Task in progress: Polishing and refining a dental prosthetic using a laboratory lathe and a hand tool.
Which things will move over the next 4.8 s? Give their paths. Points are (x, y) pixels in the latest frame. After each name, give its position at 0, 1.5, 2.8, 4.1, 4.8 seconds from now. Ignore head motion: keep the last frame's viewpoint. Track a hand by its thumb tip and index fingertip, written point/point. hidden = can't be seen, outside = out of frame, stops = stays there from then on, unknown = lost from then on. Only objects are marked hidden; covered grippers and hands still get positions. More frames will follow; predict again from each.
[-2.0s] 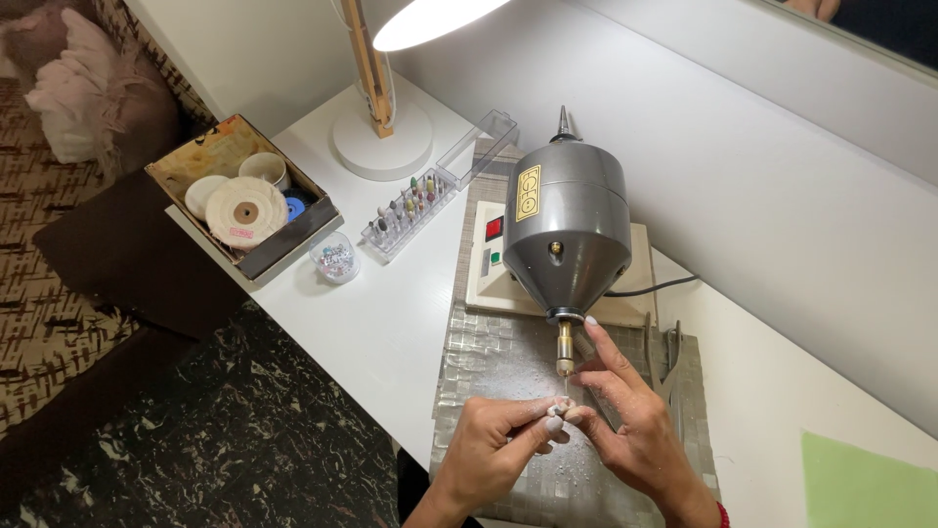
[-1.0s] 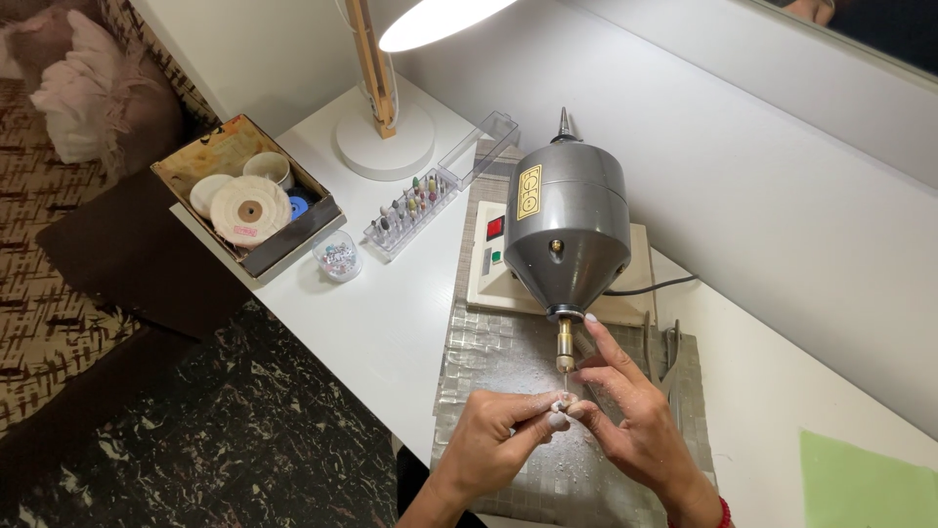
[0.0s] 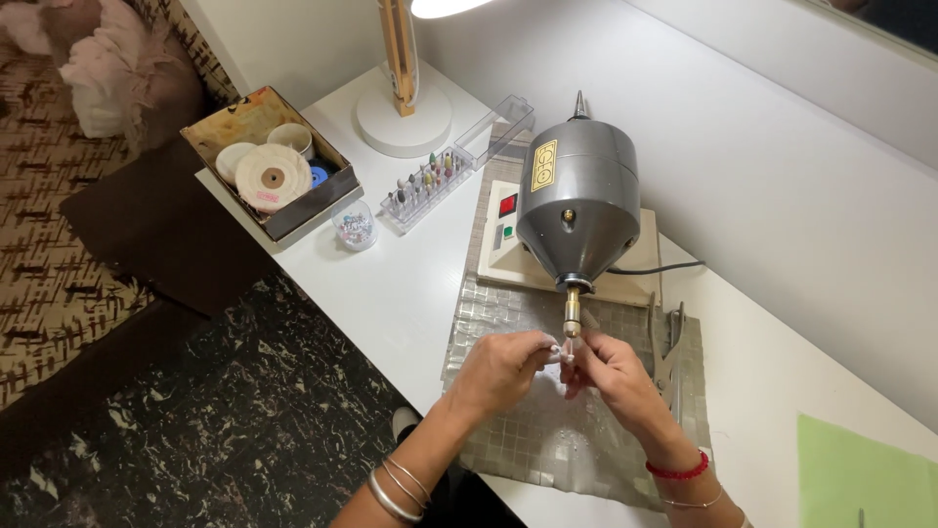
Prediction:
left hand: (551, 351)/(548, 352) (562, 360)/(567, 350) (568, 379)/(576, 358) (571, 383)/(569, 360) (573, 386)/(573, 362)
right hand: (570, 340)/(565, 369) (577, 361)/(574, 358) (589, 359)/(577, 363) stops

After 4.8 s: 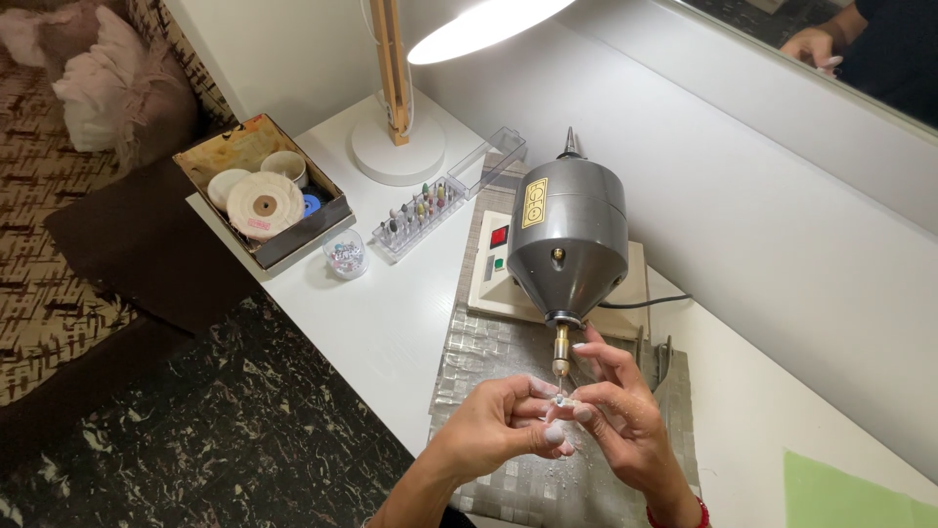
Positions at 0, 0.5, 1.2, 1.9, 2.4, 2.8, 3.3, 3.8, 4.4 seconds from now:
left hand: (564, 434)/(563, 408) (561, 429)/(563, 405) (554, 442)/(558, 402) (553, 402)/(561, 401) (556, 404)/(562, 404) (557, 402)/(563, 393) (559, 402)/(564, 393) (551, 408)/(553, 401) (553, 400)/(554, 397)

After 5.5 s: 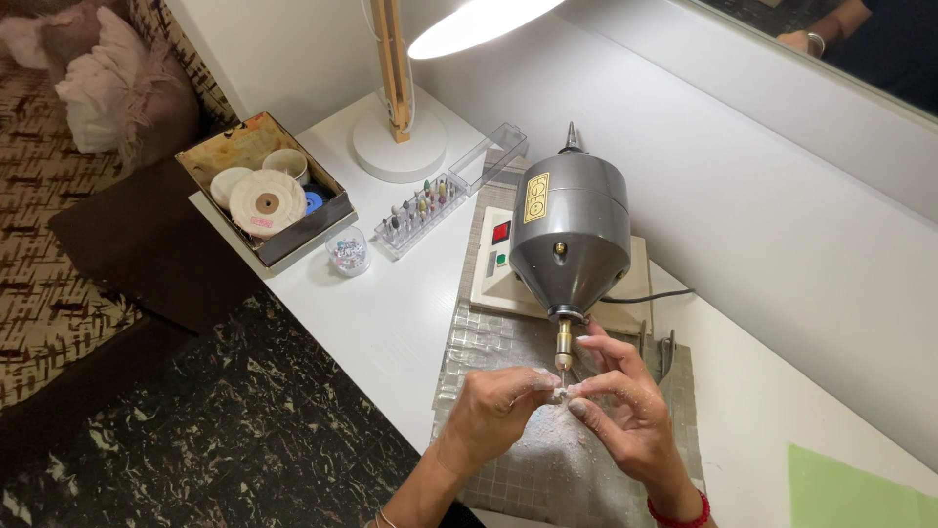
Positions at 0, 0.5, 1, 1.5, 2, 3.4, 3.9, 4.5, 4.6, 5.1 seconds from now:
small pink and white dental prosthetic: (560, 393) (561, 392) (561, 398) (529, 360) (518, 351) (554, 400) (557, 395) stops
left hand: (553, 390)/(556, 386) (551, 385)/(554, 381) (552, 396)/(553, 393) (517, 366)/(526, 362) (509, 359)/(515, 362) (554, 408)/(564, 384) (554, 400)/(551, 397) (559, 404)/(564, 390) (559, 404)/(564, 393) (561, 396)/(568, 396)
right hand: (575, 402)/(572, 398) (576, 399)/(572, 393) (570, 410)/(569, 407) (591, 367)/(595, 378) (590, 359)/(583, 350) (561, 396)/(567, 393) (564, 403)/(562, 402) (572, 394)/(571, 394) stops

